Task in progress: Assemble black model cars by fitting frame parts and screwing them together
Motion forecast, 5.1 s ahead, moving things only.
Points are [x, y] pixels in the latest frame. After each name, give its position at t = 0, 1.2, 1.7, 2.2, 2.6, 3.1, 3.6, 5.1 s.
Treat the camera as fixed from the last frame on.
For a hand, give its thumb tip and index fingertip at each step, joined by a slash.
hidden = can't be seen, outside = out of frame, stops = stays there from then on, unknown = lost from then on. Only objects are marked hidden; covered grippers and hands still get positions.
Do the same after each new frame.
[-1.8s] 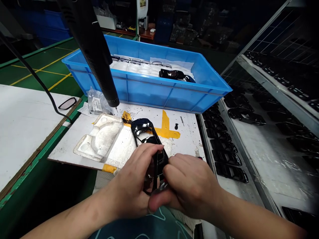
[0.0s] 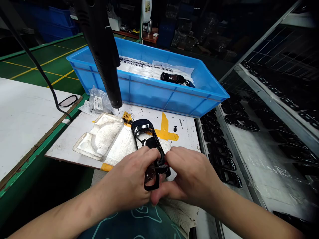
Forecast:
black plastic window frame: [152, 177] [153, 178] [153, 178] [153, 179] [153, 165] [154, 170] stops
red utility knife: [167, 166] hidden [168, 169] [173, 174] [169, 187] [171, 154] [172, 158] [170, 171]
left hand: [159, 177]/[158, 172] [162, 184]/[160, 176] [161, 183]/[160, 177] [161, 180]/[161, 169] [159, 182]/[158, 137] [154, 181]/[161, 140] [151, 181]/[163, 147] [158, 185]/[164, 151]
right hand: [150, 202]/[171, 175] [153, 203]/[174, 181] [153, 198]/[172, 180] [156, 214]/[173, 183] [161, 185]/[168, 196] [159, 176]/[174, 164] [159, 174]/[173, 167] [157, 186]/[171, 178]

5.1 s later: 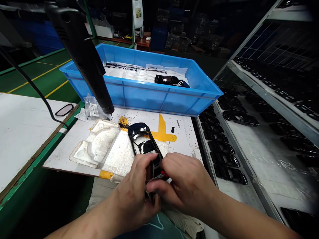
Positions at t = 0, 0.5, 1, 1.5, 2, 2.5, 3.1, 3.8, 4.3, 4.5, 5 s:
black plastic window frame: [151, 176] [150, 168] [150, 162] [152, 163] [151, 162] [149, 164] [149, 178] [147, 179] [144, 179] [140, 177] [141, 175]
red utility knife: [164, 174] [170, 162] [174, 153] [168, 158] [163, 165] [166, 168] [162, 162] [163, 169] [163, 175] [157, 166] [157, 174]

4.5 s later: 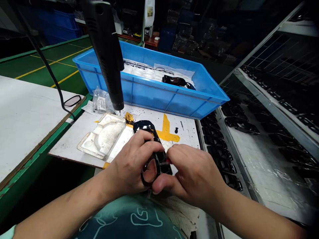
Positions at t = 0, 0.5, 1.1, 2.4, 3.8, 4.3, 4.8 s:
black plastic window frame: [150, 171] [151, 169] [150, 176] [146, 168] [154, 155] [149, 151] [133, 144]
red utility knife: [168, 161] [169, 167] [165, 185] [159, 179] [176, 157] [194, 163] [180, 136]
left hand: [153, 162]/[163, 151] [153, 161]/[163, 150] [158, 167]/[160, 158] [163, 158]/[156, 152] [154, 149]/[153, 148] [154, 147]/[150, 143] [147, 143]/[157, 141]
right hand: [154, 190]/[172, 171] [150, 187]/[172, 171] [146, 199]/[168, 182] [140, 194]/[162, 177] [151, 177]/[180, 164] [146, 201]/[173, 181] [178, 121]/[177, 122]

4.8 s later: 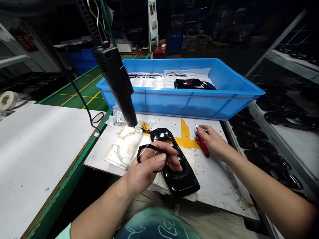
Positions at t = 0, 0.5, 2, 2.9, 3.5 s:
black model car body: [174, 163] [174, 163] [174, 163] [174, 163] [182, 160]
black plastic window frame: [151, 157] [162, 167] [168, 174] outside [264, 224]
red utility knife: [202, 142] [193, 137] stops
left hand: [164, 156]/[175, 153] [158, 155]/[175, 135] [165, 165]/[176, 143] outside/[270, 209] [197, 152]/[183, 137]
right hand: [197, 126]/[197, 127] [176, 169]/[170, 164] [172, 171]/[171, 171] outside/[202, 232] [261, 204]/[255, 211]

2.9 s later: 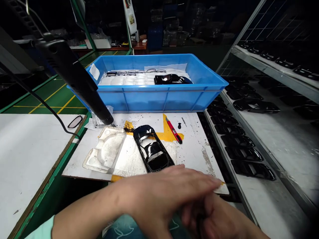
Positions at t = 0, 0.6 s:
black model car body: [153, 151] [159, 153]
black plastic window frame: [200, 222] [223, 198]
left hand: outside/[222, 186] [171, 144]/[161, 132]
right hand: outside/[177, 217] [221, 182]/[218, 188]

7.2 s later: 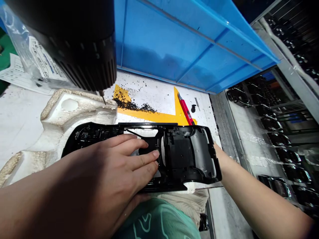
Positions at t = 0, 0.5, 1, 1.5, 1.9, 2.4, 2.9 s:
black model car body: [147, 157] [147, 156] [143, 155] [136, 150] [131, 150] [134, 150] [139, 150]
left hand: [148, 186]/[168, 167] [150, 189]/[161, 171] [149, 189]/[157, 169] [149, 179]/[152, 162] [151, 190]/[151, 162] [150, 204]/[145, 167] [147, 212]/[140, 169]

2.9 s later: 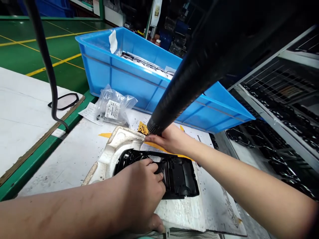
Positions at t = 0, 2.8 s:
black model car body: [157, 174] [149, 173]
left hand: [166, 230]/[157, 192] [167, 220]/[163, 189]

